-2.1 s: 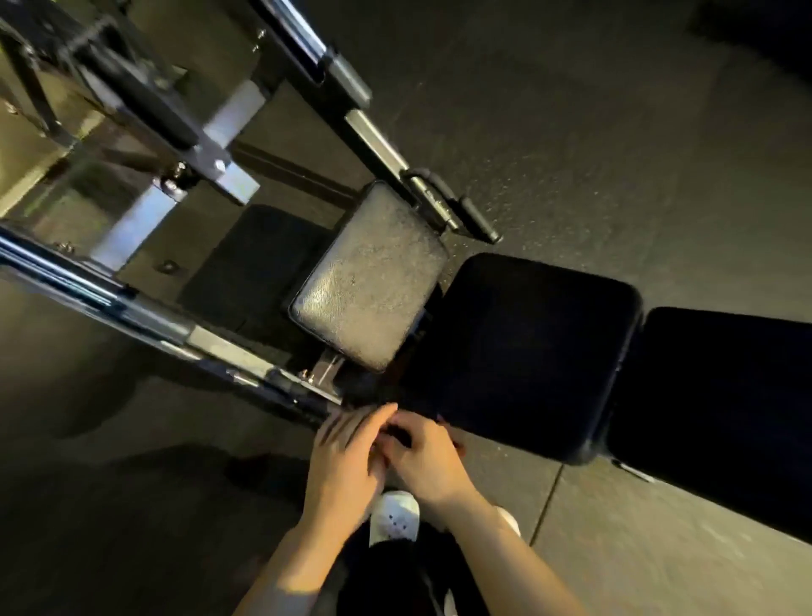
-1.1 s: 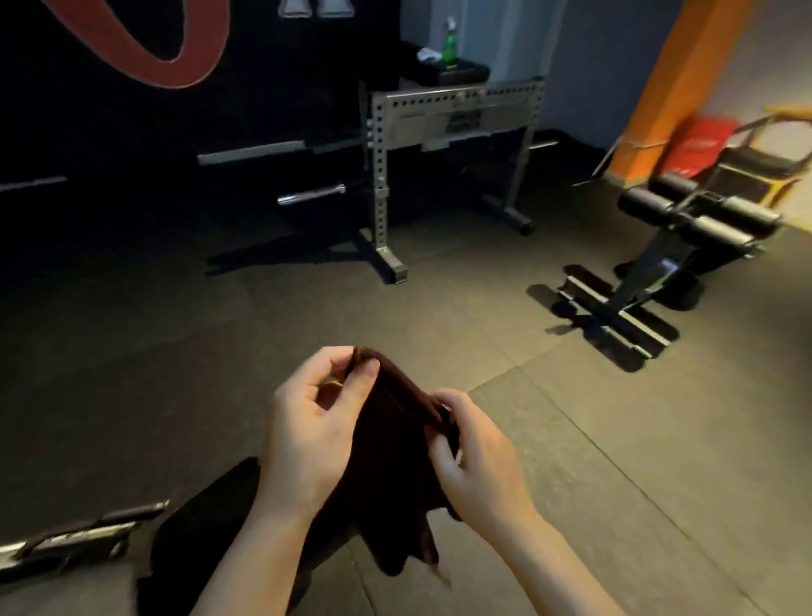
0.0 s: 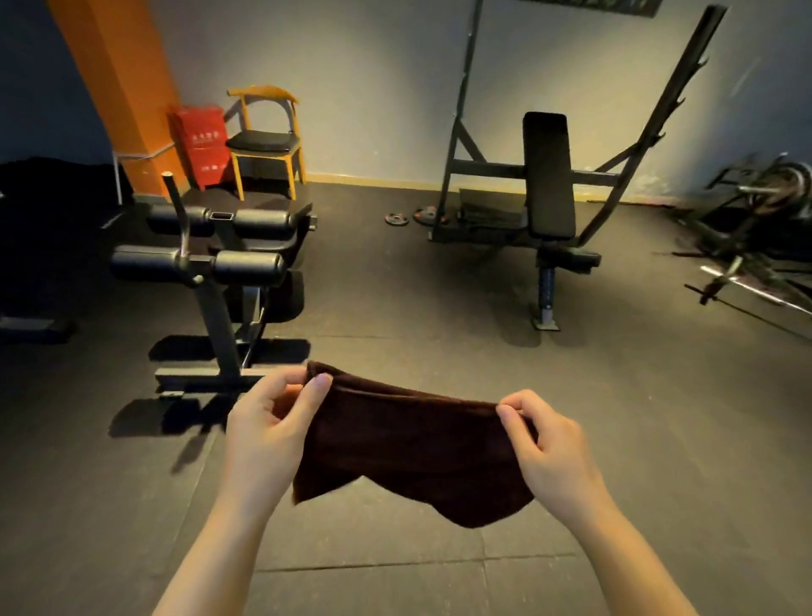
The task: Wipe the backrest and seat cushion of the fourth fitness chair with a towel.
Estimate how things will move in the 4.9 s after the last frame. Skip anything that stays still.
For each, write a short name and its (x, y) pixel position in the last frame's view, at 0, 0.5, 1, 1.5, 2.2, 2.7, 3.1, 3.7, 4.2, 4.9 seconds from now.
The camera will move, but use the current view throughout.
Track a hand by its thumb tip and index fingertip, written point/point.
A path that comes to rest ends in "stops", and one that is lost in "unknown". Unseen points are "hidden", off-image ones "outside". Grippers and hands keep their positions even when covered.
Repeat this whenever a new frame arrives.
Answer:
dark brown towel: (412, 445) (517, 310) (578, 205) (595, 165) (552, 124) (540, 118) (537, 114) (541, 116) stops
left hand: (322, 375)/(330, 378) (461, 271)/(471, 265) (578, 203)/(590, 184) (586, 165)/(591, 157) (553, 121)/(551, 119) (539, 119)/(538, 121) (531, 113)/(527, 116) (530, 103)/(529, 102) (525, 113)/(522, 116) (527, 125)/(520, 113)
right hand: (501, 407)/(497, 424) (560, 275)/(560, 287) (572, 189)/(563, 200) (588, 149)/(585, 158) (559, 123)/(560, 121) (545, 108)/(544, 107) (550, 105)/(550, 103) (539, 109)/(541, 106) (538, 110)/(542, 119) (526, 113)/(528, 119)

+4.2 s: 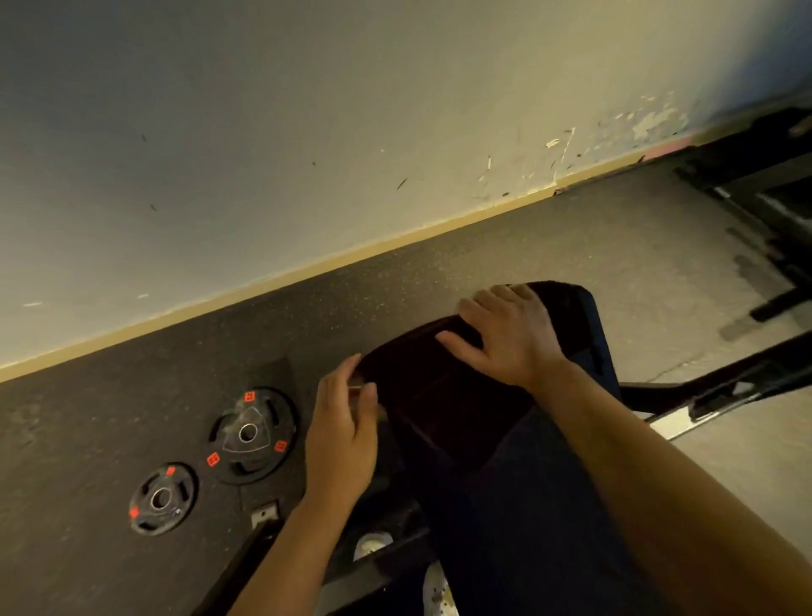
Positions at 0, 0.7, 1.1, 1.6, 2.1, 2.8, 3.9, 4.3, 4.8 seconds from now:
dark brown towel: (463, 375) (478, 354) (484, 355) (480, 345) (514, 347) (556, 416) (588, 471) (562, 398) (618, 544)
left hand: (372, 387)/(360, 350) (406, 412)/(346, 341) (411, 410)/(355, 339) (406, 413)/(348, 336) (459, 353)/(454, 301) (486, 364)/(490, 319) (487, 364)/(479, 326) (487, 361)/(481, 319) (548, 471)/(543, 418)
right hand: (441, 324)/(471, 322) (381, 350)/(398, 343) (472, 299)/(495, 309) (379, 335)/(402, 346) (520, 270)/(529, 290) (579, 374)/(603, 347) (591, 427)/(628, 402) (547, 364)/(576, 324) (637, 499)/(655, 455)

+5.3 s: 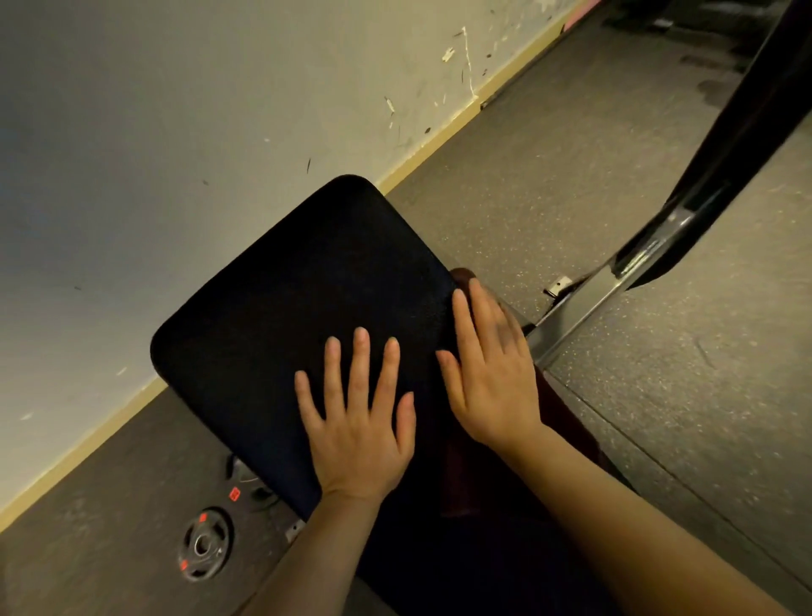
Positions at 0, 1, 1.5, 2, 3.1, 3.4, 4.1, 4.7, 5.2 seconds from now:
dark brown towel: (497, 413) (544, 401) (505, 356) (626, 489) (687, 552) (608, 478) (728, 607) (710, 577) outside
left hand: (400, 387)/(382, 337) (398, 387)/(379, 337) (398, 388)/(379, 338) (397, 387)/(374, 335) (501, 466)/(484, 416) (502, 468)/(486, 417) (635, 609)/(644, 544) (633, 597)/(643, 541) (634, 597)/(644, 541)
right hand: (443, 342)/(462, 290) (465, 394)/(447, 357) (444, 343)/(438, 304) (586, 494)/(588, 455) (639, 559)/(644, 526) (553, 488)/(559, 447) outside/(685, 576) (681, 593)/(673, 546) outside

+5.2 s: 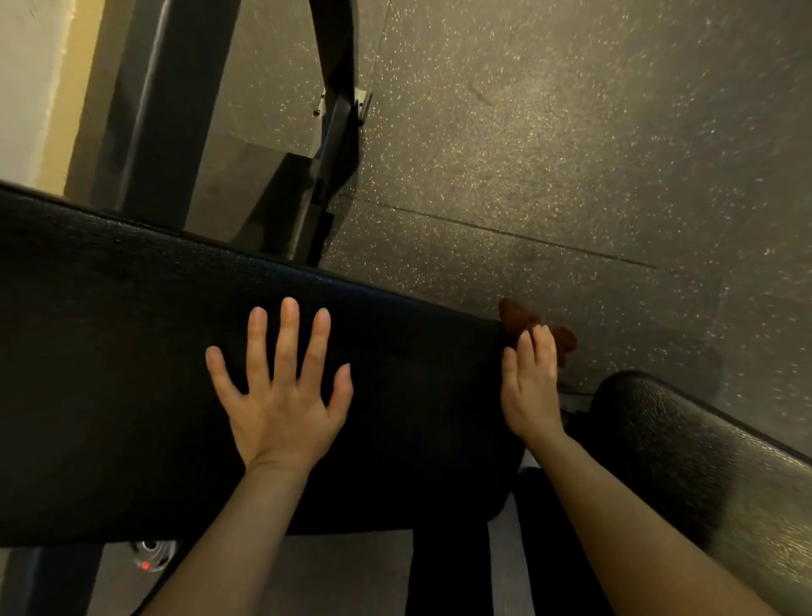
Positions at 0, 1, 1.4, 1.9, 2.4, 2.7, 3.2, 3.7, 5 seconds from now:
dark brown towel: (533, 337) (535, 351) (450, 350) (85, 345) outside outside outside outside outside
left hand: (338, 362)/(313, 304) (338, 360)/(314, 305) (328, 357)/(321, 310) outside outside outside outside outside outside
right hand: (509, 348)/(517, 330) (501, 355)/(517, 327) (373, 366)/(383, 324) (65, 440)/outside outside outside outside outside outside

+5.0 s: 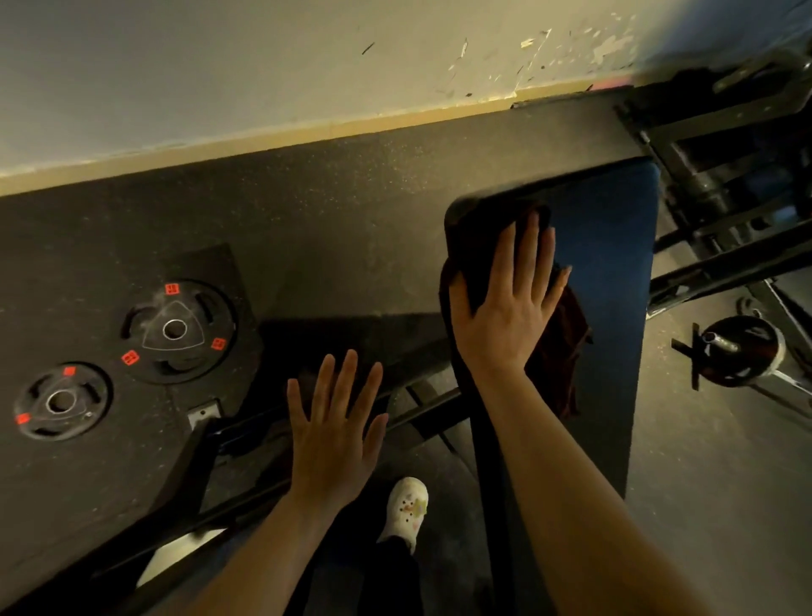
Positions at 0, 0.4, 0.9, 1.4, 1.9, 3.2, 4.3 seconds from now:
dark brown towel: (520, 318) (514, 392) (512, 341) (523, 419) (527, 424) (498, 408) (502, 410)
left hand: (383, 412)/(372, 363) (391, 444)/(380, 393) (394, 462)/(382, 405) (394, 454)/(382, 401) (393, 454)/(381, 400) (391, 450)/(354, 414) (392, 450)/(359, 416)
right hand: (458, 268)/(512, 221) (470, 366)/(520, 331) (454, 288)/(533, 251) (470, 397)/(530, 355) (475, 400)/(529, 361) (454, 371)/(513, 349) (459, 392)/(511, 367)

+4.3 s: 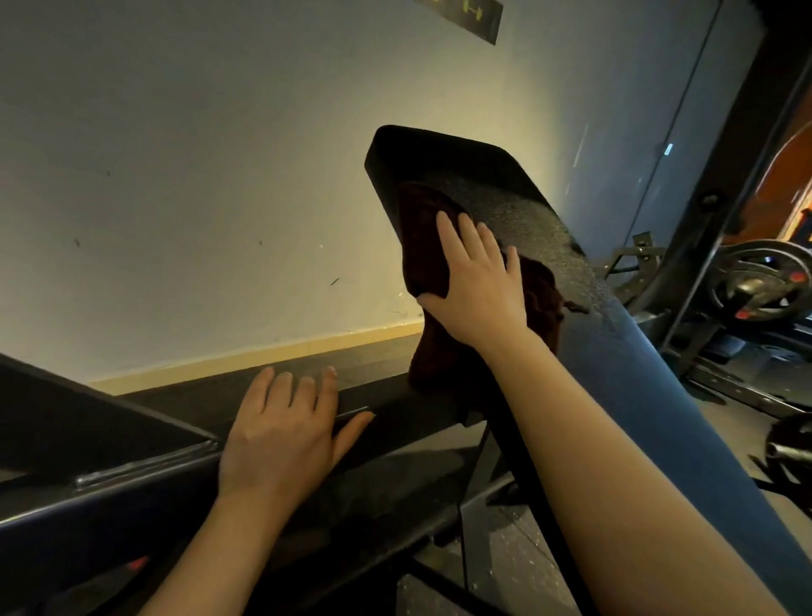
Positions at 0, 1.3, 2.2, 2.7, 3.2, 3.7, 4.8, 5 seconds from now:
dark brown towel: (472, 298) outside (616, 573) (599, 538) outside outside outside outside
left hand: (358, 408)/(310, 373) (364, 430)/(356, 367) (374, 448)/(346, 371) (384, 462)/(373, 387) (585, 493)/(590, 423) (648, 505)/(676, 450) outside/(767, 585) outside
right hand: (417, 287)/(444, 205) (566, 574)/(612, 473) (543, 537)/(582, 446) (493, 433)/(537, 354) outside/(659, 524) outside/(691, 566) outside outside

